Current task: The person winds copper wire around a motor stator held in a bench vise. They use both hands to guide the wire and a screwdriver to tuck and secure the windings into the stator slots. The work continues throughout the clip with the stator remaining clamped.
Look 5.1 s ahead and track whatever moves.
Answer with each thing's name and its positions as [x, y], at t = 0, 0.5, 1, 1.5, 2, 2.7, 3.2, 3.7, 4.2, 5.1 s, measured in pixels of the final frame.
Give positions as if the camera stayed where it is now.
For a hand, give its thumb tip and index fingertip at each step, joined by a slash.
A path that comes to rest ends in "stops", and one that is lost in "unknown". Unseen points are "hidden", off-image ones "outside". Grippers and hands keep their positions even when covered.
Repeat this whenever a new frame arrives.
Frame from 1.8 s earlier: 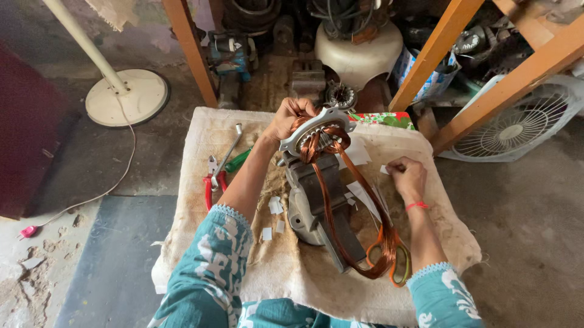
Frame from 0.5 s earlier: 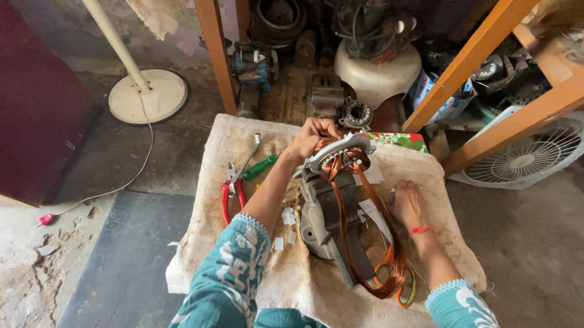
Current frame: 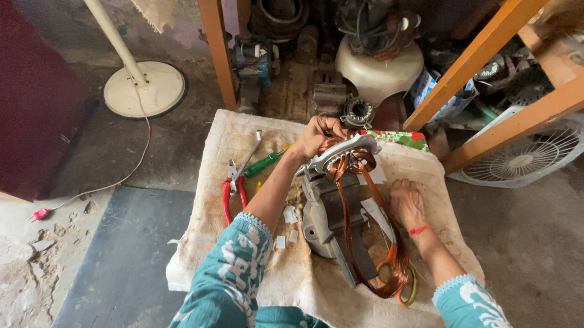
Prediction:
small white insulation paper piece: hidden hidden hidden hidden hidden [415, 183] [375, 201] [371, 216] [372, 219] [372, 198]
left hand: [344, 141]/[339, 138] [342, 143]/[336, 141] [341, 143]/[335, 140] [340, 144]/[336, 139] [342, 145]/[337, 138] [319, 141]/[317, 116] [379, 202]/[378, 204] [369, 218]/[371, 221] [371, 222]/[369, 206] [317, 181]/[318, 180]
right hand: [392, 194]/[399, 187] [402, 181]/[404, 174] [377, 145]/[371, 142] [385, 164]/[381, 164] [343, 162]/[354, 145] [417, 194]/[423, 182] [384, 211]/[385, 197] [381, 226]/[384, 216] [377, 227]/[380, 221] [380, 202]/[386, 201]

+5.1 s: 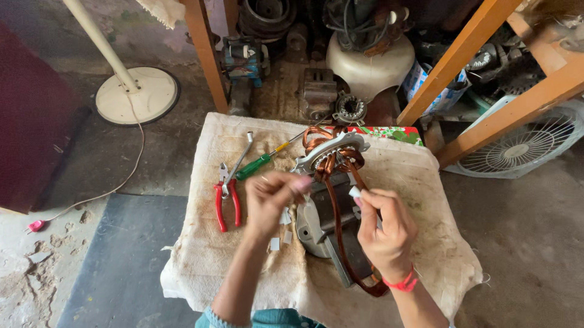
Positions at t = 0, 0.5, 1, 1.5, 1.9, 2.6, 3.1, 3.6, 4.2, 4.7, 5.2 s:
small white insulation paper piece: [355, 192] [345, 163] [344, 163] [343, 159] [344, 160] [343, 158] [342, 159] [341, 159] [341, 158] [340, 156] hidden
left hand: [301, 178]/[303, 177] [320, 139]/[333, 104] [334, 146]/[351, 120] [337, 143]/[348, 124] [338, 140]/[346, 127] [336, 141]/[339, 131] [337, 139]/[338, 131] [335, 141]/[337, 133] [335, 137]/[339, 129] [332, 141]/[337, 130] [332, 135]/[331, 130]
right hand: [363, 196]/[368, 195] [346, 170]/[351, 173] [346, 168]/[348, 174] [345, 165]/[349, 175] [346, 163]/[350, 172] [346, 159]/[352, 172] [346, 161]/[349, 173] [344, 161]/[350, 172] [345, 160]/[351, 173] [342, 162]/[349, 169] [345, 164]/[349, 174]

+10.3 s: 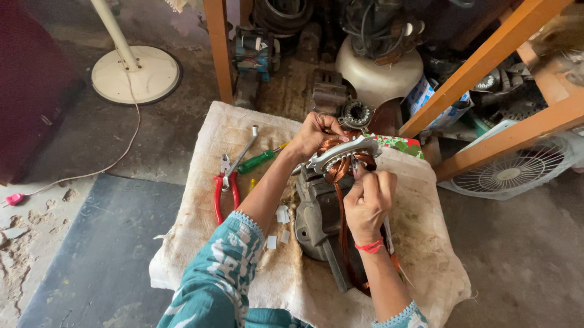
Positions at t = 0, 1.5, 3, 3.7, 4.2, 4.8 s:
right hand: [361, 172]/[359, 175] [360, 170]/[361, 175] [356, 166]/[370, 160] [356, 165]/[367, 169] [357, 170]/[366, 163] [354, 167]/[377, 129]

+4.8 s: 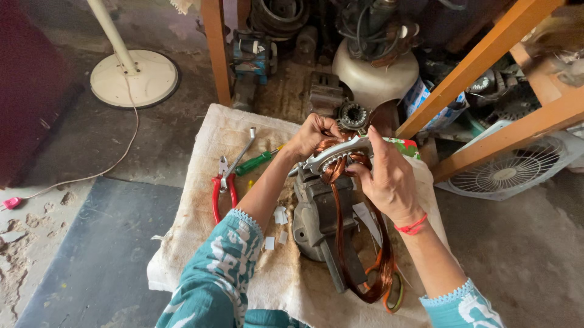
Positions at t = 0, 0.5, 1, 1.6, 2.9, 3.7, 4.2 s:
long looped copper wire coil: [362, 248] [362, 248] [362, 248] [363, 252] [371, 257] [368, 239] [372, 252]
left hand: [343, 142]/[340, 141] [342, 142]/[340, 140] [343, 145]/[341, 141] [341, 142]/[345, 132] [338, 137]/[341, 137] [333, 131]/[341, 121] [341, 137]/[343, 137]
right hand: [351, 165]/[373, 127] [353, 167]/[375, 131] [352, 167]/[374, 135] [356, 181]/[378, 173] [367, 188]/[364, 198] [375, 197]/[368, 204] [376, 200]/[370, 206]

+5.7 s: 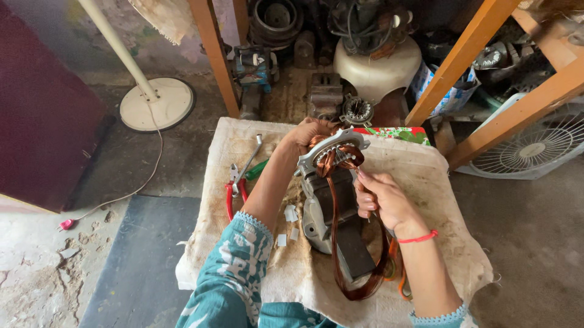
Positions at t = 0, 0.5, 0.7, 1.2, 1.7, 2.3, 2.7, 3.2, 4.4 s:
long looped copper wire coil: [362, 244] [378, 246] [379, 243] [365, 240] [371, 240] [371, 241] [374, 249] [382, 242] [385, 230]
left hand: [332, 136]/[336, 130] [333, 132]/[336, 128] [333, 132]/[336, 129] [333, 133]/[335, 130] [331, 134]/[334, 130] [328, 131]/[333, 128] [333, 134]/[344, 124] [335, 130]/[345, 122] [331, 118]/[343, 116]
right hand: [361, 173]/[363, 190] [393, 192]/[397, 211] [396, 198]/[394, 216] [325, 183]/[331, 178] [318, 186]/[331, 186] [319, 184]/[333, 188] [349, 195]/[343, 208] [371, 297]/[371, 293] [383, 277]/[392, 259]

